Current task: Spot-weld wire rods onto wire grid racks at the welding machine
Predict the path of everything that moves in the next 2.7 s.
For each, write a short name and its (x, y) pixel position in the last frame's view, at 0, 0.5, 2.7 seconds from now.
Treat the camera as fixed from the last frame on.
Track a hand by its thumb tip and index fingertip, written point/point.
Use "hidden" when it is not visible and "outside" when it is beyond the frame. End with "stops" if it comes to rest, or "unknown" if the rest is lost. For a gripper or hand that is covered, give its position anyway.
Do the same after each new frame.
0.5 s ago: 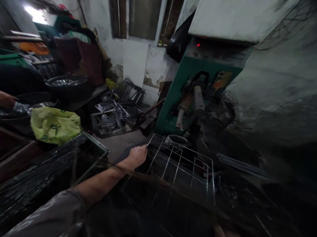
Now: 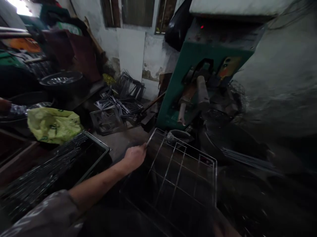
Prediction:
left hand: (145, 150)/(146, 144) (138, 157)/(143, 146) (158, 136)/(157, 137)

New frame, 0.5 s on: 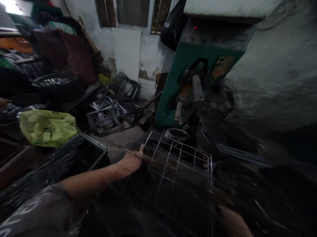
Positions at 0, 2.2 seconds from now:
left hand: (137, 157)/(142, 145) (156, 135)/(155, 136)
right hand: (207, 191)/(204, 187) (208, 153)/(206, 150)

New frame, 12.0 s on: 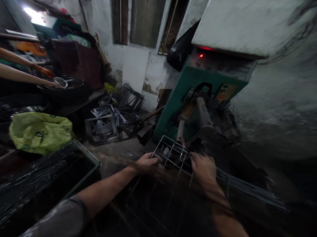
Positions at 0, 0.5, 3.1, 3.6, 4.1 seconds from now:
wire grid rack: (163, 184) (166, 179) (166, 181) (172, 188) (173, 183)
left hand: (160, 158)/(160, 160) (162, 154)/(162, 155) (152, 161)/(151, 156) (149, 157)/(149, 155) (148, 158)/(149, 157)

